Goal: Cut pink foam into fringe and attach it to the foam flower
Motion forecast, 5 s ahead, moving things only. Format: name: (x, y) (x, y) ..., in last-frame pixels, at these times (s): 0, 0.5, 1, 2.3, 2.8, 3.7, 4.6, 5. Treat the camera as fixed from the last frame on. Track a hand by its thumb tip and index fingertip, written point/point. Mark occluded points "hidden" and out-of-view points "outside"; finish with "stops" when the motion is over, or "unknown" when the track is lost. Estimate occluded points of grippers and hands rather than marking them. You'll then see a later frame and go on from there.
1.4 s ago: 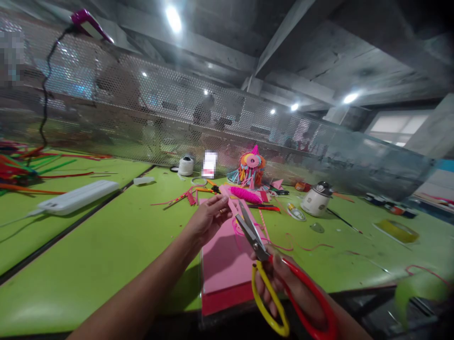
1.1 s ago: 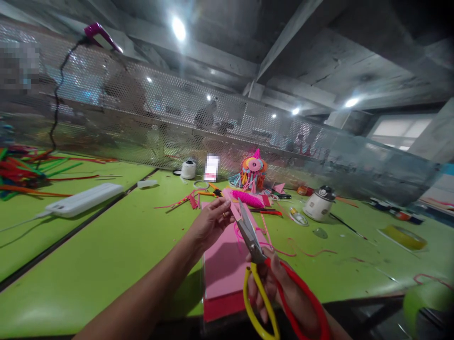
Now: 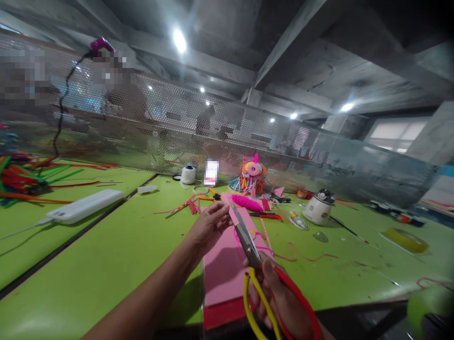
scissors with red and yellow handles: (255, 261) (253, 262) (252, 260) (250, 261) (247, 258) (246, 261) stops
right hand: (263, 258)/(245, 266) (261, 259)/(243, 264) (259, 256)/(242, 261) (252, 266)/(242, 271) (254, 263)/(240, 267) (252, 265)/(240, 272) stops

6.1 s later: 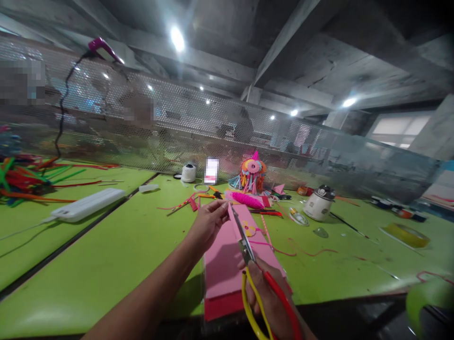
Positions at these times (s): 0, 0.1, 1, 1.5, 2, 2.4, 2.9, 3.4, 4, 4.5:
scissors with red and yellow handles: (250, 259) (250, 258) (253, 258) (257, 271) (257, 278) (264, 285) (249, 222) (264, 212) (259, 217) (254, 225)
small pink foam strip: (233, 219) (233, 220) (237, 224) (230, 220) (231, 220) (226, 211) (237, 224) (241, 215) (242, 216) (240, 223)
left hand: (231, 205)/(232, 206) (231, 206)/(232, 207) (235, 211)/(234, 210) (227, 204)/(226, 207) (229, 203)/(227, 208) (222, 199)/(221, 201) (232, 207)/(230, 210) (236, 209)/(241, 207) (242, 217)/(237, 222) (241, 216)/(236, 222)
right hand: (251, 262)/(239, 266) (250, 262)/(240, 266) (258, 260)/(244, 265) (265, 276)/(247, 272) (260, 293)/(250, 284) (262, 294)/(256, 293) (245, 228)/(239, 233) (250, 222)/(253, 211) (247, 223)/(250, 213) (242, 231)/(244, 216)

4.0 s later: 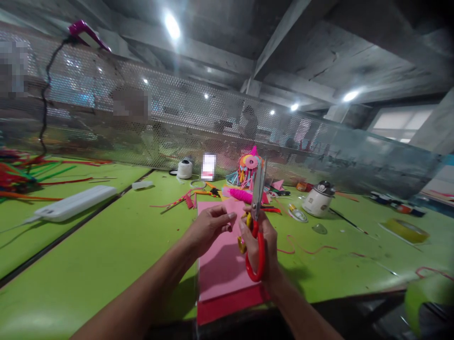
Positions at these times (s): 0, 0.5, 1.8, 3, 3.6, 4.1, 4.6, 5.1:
scissors with red and yellow handles: (255, 215) (250, 225) (254, 219) (262, 228) (261, 214) (255, 219) (254, 249) (261, 254)
small pink foam strip: (237, 215) (235, 222) (235, 225) (243, 233) (242, 243) (226, 207) (217, 198) (223, 201)
left hand: (237, 216)/(232, 221) (236, 215)/(231, 221) (238, 218)/(231, 227) (248, 233)/(246, 237) (246, 235)/(244, 239) (229, 209)/(225, 214) (221, 200)/(219, 205) (227, 207)/(228, 208)
right hand: (242, 223)/(246, 212) (237, 231)/(240, 215) (243, 232)/(243, 220) (249, 230)/(251, 220) (250, 226)/(251, 211) (249, 228)/(246, 221) (251, 258)/(245, 250) (248, 268)/(249, 243)

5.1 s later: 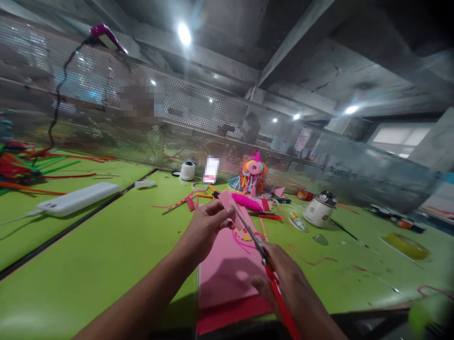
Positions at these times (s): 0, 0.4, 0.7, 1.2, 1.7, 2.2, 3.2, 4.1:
scissors with red and yellow handles: (267, 262) (266, 257) (267, 259) (275, 262) (280, 273) (285, 279) (277, 274) (277, 275)
left hand: (234, 211)/(235, 213) (236, 213)/(237, 215) (236, 214)/(238, 214) (232, 209)/(229, 215) (233, 210)/(230, 215) (233, 211)/(231, 213) (237, 215)/(234, 221) (239, 215)/(235, 223)
right hand: (253, 275)/(254, 250) (251, 277)/(259, 244) (252, 277)/(259, 244) (265, 282)/(266, 255) (273, 300)/(277, 263) (279, 305)/(280, 268) (267, 292)/(267, 265) (268, 295)/(268, 266)

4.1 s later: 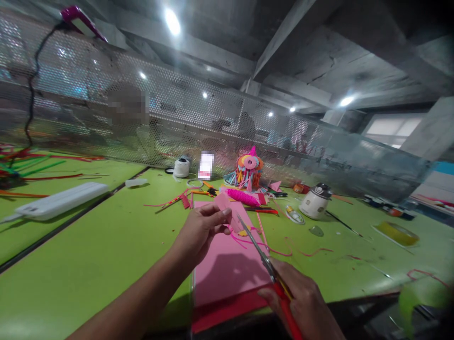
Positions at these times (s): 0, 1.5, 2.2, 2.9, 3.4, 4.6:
small pink foam strip: (225, 205) (226, 207) (226, 209) (228, 213) stops
right hand: (262, 291)/(262, 261) (264, 279)/(267, 253) (263, 280)/(266, 250) (262, 276)/(264, 250) (261, 278)/(264, 251) (269, 284)/(264, 267)

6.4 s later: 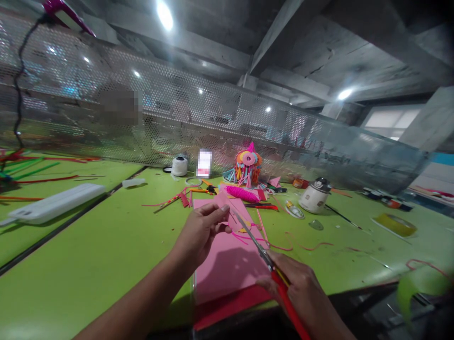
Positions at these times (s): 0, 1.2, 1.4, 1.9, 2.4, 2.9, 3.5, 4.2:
scissors with red and yellow handles: (270, 263) (266, 254) (265, 254) (265, 259) (262, 261) stops
small pink foam strip: (227, 205) (234, 218) stops
left hand: (230, 210)/(227, 218) (237, 216)/(237, 220) (237, 217)/(237, 220) (236, 218)/(235, 223) (233, 216)/(232, 223) (233, 217)/(228, 225) (234, 215)/(229, 224) (234, 216)/(232, 223)
right hand: (263, 280)/(264, 272) (257, 271)/(259, 258) (255, 270)/(258, 263) (256, 271)/(253, 256) (256, 273)/(250, 258) (254, 272)/(249, 262) stops

